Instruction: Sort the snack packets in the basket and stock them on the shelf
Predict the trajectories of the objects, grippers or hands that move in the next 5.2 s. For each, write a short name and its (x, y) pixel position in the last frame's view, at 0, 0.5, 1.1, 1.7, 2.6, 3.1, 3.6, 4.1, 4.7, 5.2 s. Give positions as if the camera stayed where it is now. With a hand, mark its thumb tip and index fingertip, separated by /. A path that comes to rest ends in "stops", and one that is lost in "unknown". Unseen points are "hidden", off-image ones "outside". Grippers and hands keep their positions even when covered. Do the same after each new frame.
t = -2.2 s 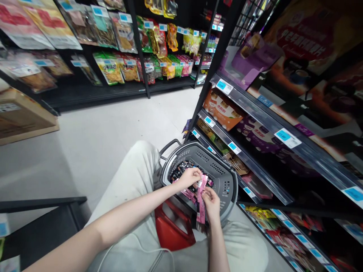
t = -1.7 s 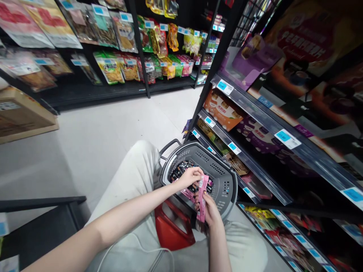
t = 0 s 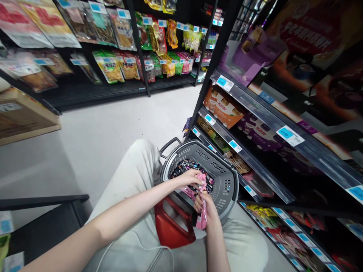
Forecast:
pink stick snack packet: (203, 200) (199, 197) (196, 183) (199, 177) (208, 174) (205, 193) (197, 197) (211, 187) (195, 189) (195, 189)
left hand: (204, 184)/(204, 182) (200, 185)/(199, 177) (198, 167)/(197, 166) (199, 170)/(197, 162) (196, 163)/(195, 164) (193, 194)/(198, 190) (207, 201)/(206, 200) (194, 186)/(194, 186) (183, 176)/(185, 175) (186, 179)/(185, 176)
right hand: (200, 193)/(200, 197) (198, 192)/(192, 194) (193, 195)/(190, 195) (198, 192)/(196, 188) (219, 188)/(219, 189) (225, 191)/(223, 192) (214, 189)/(214, 187) (229, 192)/(230, 193) (213, 196)/(215, 196) (242, 168)/(243, 166)

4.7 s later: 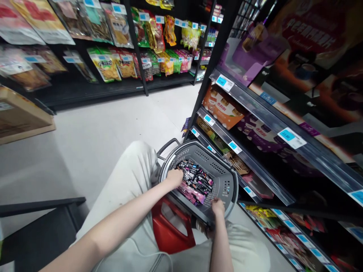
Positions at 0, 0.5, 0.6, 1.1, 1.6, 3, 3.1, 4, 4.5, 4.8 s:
beige stick snack packet: hidden hidden hidden (237, 163) (204, 175) (205, 187) (205, 186) (206, 184) (205, 186) (209, 185)
left hand: (182, 178)/(183, 178) (184, 182)/(184, 179) (186, 183)/(184, 180) (189, 182)/(187, 178) (199, 170)/(201, 163) (198, 187)/(200, 182) (198, 186)/(199, 182) (202, 181)/(201, 177) (199, 186)/(199, 177) (197, 180)/(199, 175)
right hand: (212, 199)/(214, 199) (241, 169)/(243, 168) (241, 170)/(242, 169) (240, 167)/(242, 168) (217, 189)/(214, 182) (215, 196)/(216, 193) (215, 197)/(215, 194) (212, 193)/(216, 195) (214, 194)/(217, 195) (218, 193)/(223, 190)

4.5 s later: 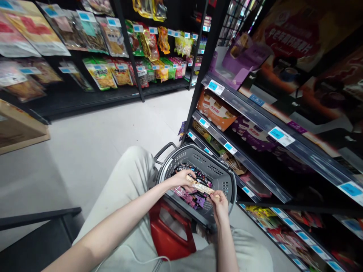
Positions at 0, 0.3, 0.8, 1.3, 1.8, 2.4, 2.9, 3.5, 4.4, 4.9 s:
beige stick snack packet: (202, 187) (206, 186) (207, 192) (209, 189) (202, 196) (194, 199) (202, 192) (197, 189) (181, 176) hidden
left hand: (196, 187)/(196, 179) (194, 182)/(196, 177) (185, 194)/(195, 189) (194, 188)/(198, 184) (189, 201)/(198, 198) (196, 206)/(201, 203) (192, 201)/(197, 196) (185, 180)/(186, 178) (181, 186)/(183, 182) (188, 179)/(187, 174)
right hand: (211, 195)/(215, 195) (216, 194)/(220, 190) (220, 195)/(223, 192) (220, 195)/(224, 191) (214, 198)/(215, 192) (213, 191)/(213, 191) (220, 191)/(221, 190) (209, 197)/(212, 196) (237, 167)/(236, 163) (234, 176)/(235, 171)

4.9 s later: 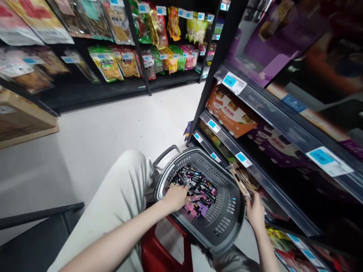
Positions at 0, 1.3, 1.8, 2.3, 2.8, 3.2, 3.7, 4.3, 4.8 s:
beige stick snack packet: (240, 185) (203, 220) (201, 216) (194, 210) (191, 211) (195, 217) (196, 216) (200, 213) (209, 212)
left hand: (189, 197)/(189, 188) (198, 210)/(200, 204) (195, 211)/(197, 203) (188, 205)/(191, 198) (185, 204)/(190, 196) (186, 205)/(190, 197) (187, 204)/(191, 197) (191, 203)/(194, 196) (194, 201)/(196, 194)
right hand: (247, 198)/(248, 190) (224, 233)/(217, 230) (223, 234)/(219, 230) (214, 230)/(210, 226) (207, 230)/(203, 227) (215, 234)/(210, 229) (215, 240)/(215, 235) (218, 231)/(221, 228) (226, 225)/(231, 219)

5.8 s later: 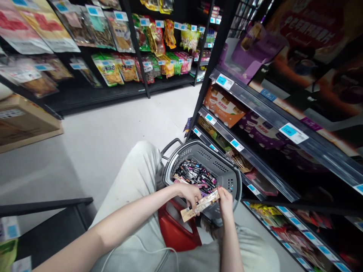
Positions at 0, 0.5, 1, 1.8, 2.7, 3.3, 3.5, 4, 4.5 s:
beige stick snack packet: (201, 205) (206, 200) (208, 179) (203, 181) hidden hidden hidden hidden hidden
beige stick snack packet: hidden hidden hidden hidden hidden (232, 168) (219, 172) (215, 184) (215, 185)
left hand: (196, 215)/(201, 213) (188, 210)/(207, 206) (199, 170)/(201, 169) (190, 168)/(191, 166) (197, 175)/(192, 178) (203, 177)/(203, 172) (212, 183)/(212, 175) (208, 186)/(211, 179) (208, 179)/(210, 180)
right hand: (218, 187)/(214, 191) (225, 187)/(221, 189) (226, 188)/(224, 186) (219, 185)/(215, 186) (238, 164)/(235, 161) (232, 170)/(232, 169) (220, 176)/(223, 176) (228, 192)/(230, 185) (232, 191)/(230, 188)

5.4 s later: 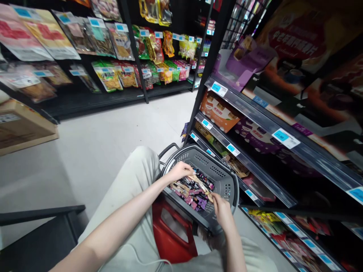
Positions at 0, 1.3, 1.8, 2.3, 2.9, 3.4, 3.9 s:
beige stick snack packet: (201, 185) (200, 186) (197, 190) (200, 181) (197, 183) stops
left hand: (195, 174)/(195, 175) (192, 177)/(193, 178) (192, 183)/(192, 183) (198, 173)/(197, 170) (197, 169)/(199, 175) (193, 166)/(199, 169) (199, 174)/(201, 176)
right hand: (215, 199)/(209, 194) (212, 198)/(210, 194) (206, 199)/(207, 201) (209, 197)/(209, 199) (203, 192)/(203, 185) stops

